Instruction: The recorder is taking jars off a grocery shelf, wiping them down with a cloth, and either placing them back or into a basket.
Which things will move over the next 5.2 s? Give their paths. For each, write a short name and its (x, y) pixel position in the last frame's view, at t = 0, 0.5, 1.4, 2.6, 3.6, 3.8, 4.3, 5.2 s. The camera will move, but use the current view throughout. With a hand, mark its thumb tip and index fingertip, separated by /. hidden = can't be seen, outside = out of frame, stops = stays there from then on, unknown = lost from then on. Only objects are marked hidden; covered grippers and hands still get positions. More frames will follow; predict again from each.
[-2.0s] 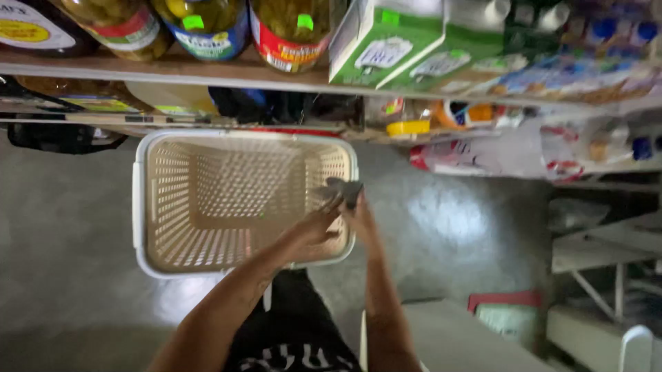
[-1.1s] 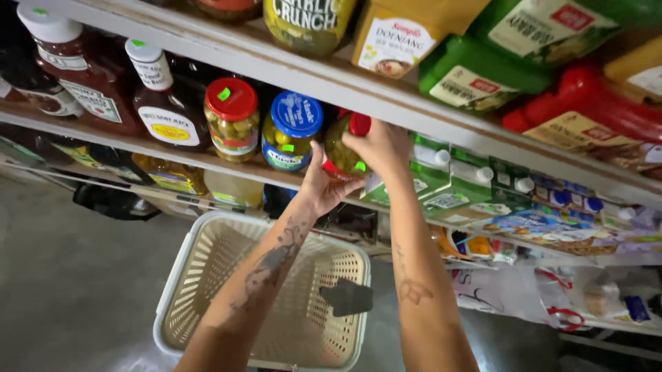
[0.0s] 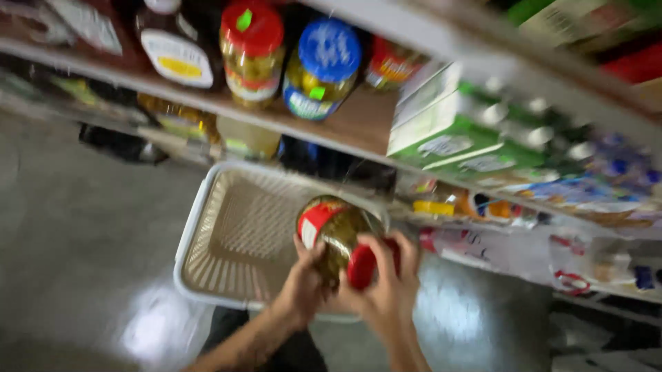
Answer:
large red-lidded jalapeño jar: (341, 240) (303, 251) (305, 254) (309, 268) stops
large red-lidded jalapeño jar: (393, 64) hidden hidden (392, 66) (417, 98) (422, 118) (338, 224) (284, 212)
left hand: (320, 242)/(327, 229) (294, 246)/(310, 245) (309, 252)/(317, 255) (360, 62)/(385, 63) (366, 84)/(398, 93) (363, 111)/(397, 117) (284, 214)/(335, 223) (279, 209)/(299, 211)
right hand: (345, 270)/(366, 238) (299, 262)/(307, 240) (305, 269)/(312, 250) (413, 33)/(415, 30) (375, 136)/(416, 99) (370, 163)/(418, 132) (326, 267)/(371, 233) (287, 229)/(302, 203)

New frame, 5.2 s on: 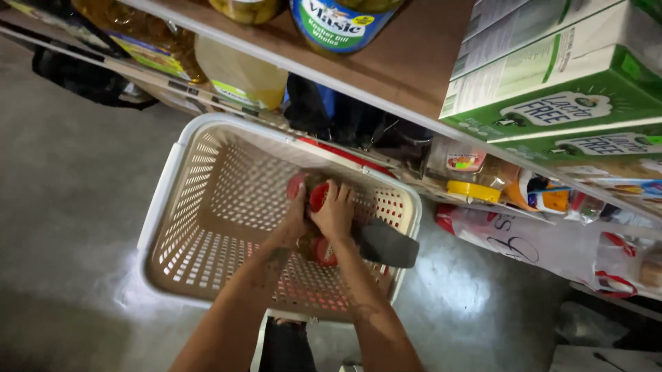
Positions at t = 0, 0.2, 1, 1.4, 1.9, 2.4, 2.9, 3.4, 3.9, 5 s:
dark gray cloth: (387, 244) (387, 244) (385, 249) (394, 228) (436, 190) (414, 58) (410, 20) (417, 26) (441, 87) (428, 30)
large red-lidded jalapeño jar: (311, 193) (317, 189) (349, 214) stops
left hand: (300, 182)/(323, 184) (309, 184)/(323, 187) (323, 223)/(323, 218) (337, 232)/(337, 216) (422, 192)/(414, 183) (398, 99)/(411, 78) (404, 53)/(400, 49) (406, 70)/(404, 70) (427, 73)/(432, 57) (416, 64)/(415, 68)
right hand: (310, 207)/(330, 178) (322, 205)/(334, 179) (402, 244)/(418, 227) (420, 235)/(428, 233) (482, 183)/(496, 184) (404, 111)/(406, 101) (434, 27)/outside (428, 47)/(427, 38) (457, 76)/(462, 53) (433, 45)/(429, 39)

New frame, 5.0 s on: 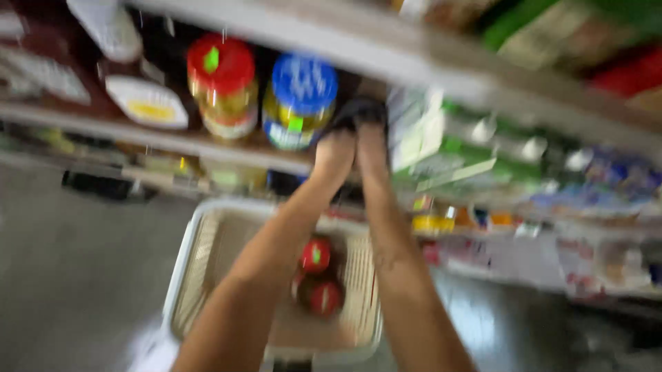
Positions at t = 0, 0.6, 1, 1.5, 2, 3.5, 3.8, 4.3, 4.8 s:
dark gray cloth: (355, 114) (345, 284) (327, 300) (309, 299) (323, 309) outside outside outside (345, 350)
large red-lidded jalapeño jar: (321, 293) (321, 293) (308, 294) (297, 294) (307, 308) (313, 294) (307, 302) (293, 296) (305, 294)
left hand: (347, 142)/(348, 145) (335, 262)/(338, 254) (304, 332)/(304, 326) (299, 365)/(300, 350) (287, 345)/(299, 280) (237, 284)/(290, 268) (229, 287)/(301, 273) (216, 289)/(286, 270) (244, 283)/(285, 265)
right hand: (361, 124)/(357, 119) (348, 275)/(352, 260) (300, 309)/(320, 278) (299, 312)/(311, 281) (321, 338)/(320, 300) outside/(505, 346) outside outside outside/(345, 323)

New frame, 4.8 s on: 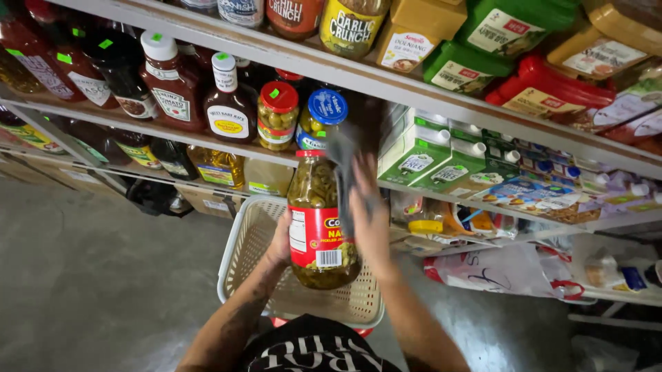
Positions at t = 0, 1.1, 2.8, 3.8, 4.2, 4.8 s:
dark gray cloth: (345, 176) hidden (374, 221) (368, 234) (382, 256) (313, 190)
large red-lidded jalapeño jar: (324, 222) (354, 215) (321, 198) (321, 208) (355, 202) (329, 208)
left hand: (285, 211)/(310, 206) (318, 217)/(328, 179) (272, 196)/(313, 184) (272, 191)/(313, 189) (318, 196)/(330, 163) (291, 205)/(314, 192)
right hand: (344, 193)/(345, 163) (389, 233)/(364, 219) (378, 228)/(358, 212) (370, 215)/(352, 206) (389, 228)/(368, 210) (325, 201)/(314, 168)

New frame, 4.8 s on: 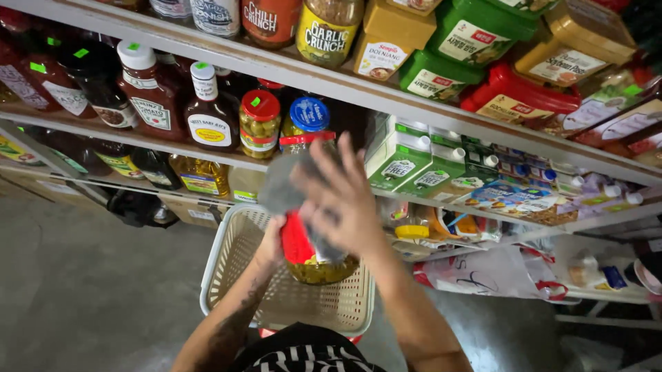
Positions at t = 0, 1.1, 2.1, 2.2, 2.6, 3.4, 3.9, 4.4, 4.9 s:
dark gray cloth: (297, 196) (354, 269) (307, 268) (301, 272) (325, 226) (309, 196) (298, 206) (288, 246) (303, 241)
large red-lidded jalapeño jar: (316, 215) (328, 206) (291, 192) (293, 194) (301, 194) (327, 242) (324, 232) (313, 216) (312, 211)
left hand: (278, 211)/(302, 200) (286, 220)/(303, 177) (244, 211)/(269, 187) (249, 212)/(278, 190) (255, 199)/(298, 194) (287, 210)/(326, 217) (281, 203)/(320, 208) (275, 203)/(313, 203) (271, 206)/(309, 208)
right hand: (309, 208)/(299, 174) (362, 224)/(341, 207) (342, 234)/(321, 216) (343, 229)/(321, 211) (330, 242)/(333, 210) (318, 219)/(309, 211) (310, 223)/(298, 204) (293, 241)/(281, 223) (292, 254)/(297, 224)

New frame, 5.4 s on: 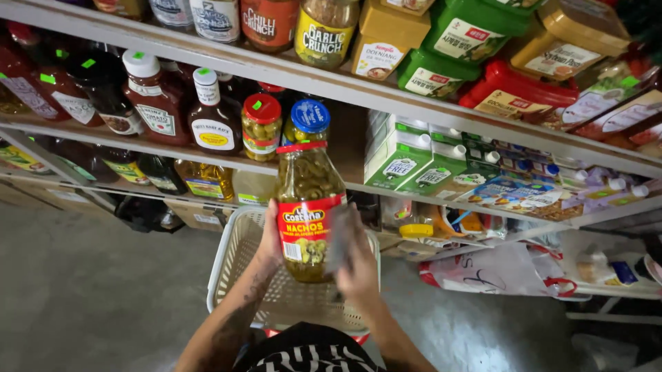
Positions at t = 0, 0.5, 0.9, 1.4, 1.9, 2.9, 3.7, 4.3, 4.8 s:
dark gray cloth: (340, 240) (356, 244) (364, 296) hidden hidden (348, 194) (353, 200) (350, 191) (345, 177)
large red-lidded jalapeño jar: (312, 213) (312, 219) (370, 220) (366, 193) (356, 168) (359, 150) (359, 141) (354, 130) (349, 124)
left hand: (270, 203)/(306, 205) (270, 211)/(302, 204) (342, 247)/(342, 180) (359, 224)/(346, 158) (343, 190)/(345, 141) (356, 178)/(340, 126) (354, 183)/(336, 159) (350, 152)/(336, 137) (344, 140)/(336, 129)
right hand: (337, 248)/(338, 220) (357, 235)/(360, 208) (372, 254)/(352, 250) (377, 222)/(355, 216) (375, 179)/(351, 169) (379, 175)/(365, 168) (360, 189)/(368, 169) (349, 164)/(360, 142) (344, 154)/(356, 129)

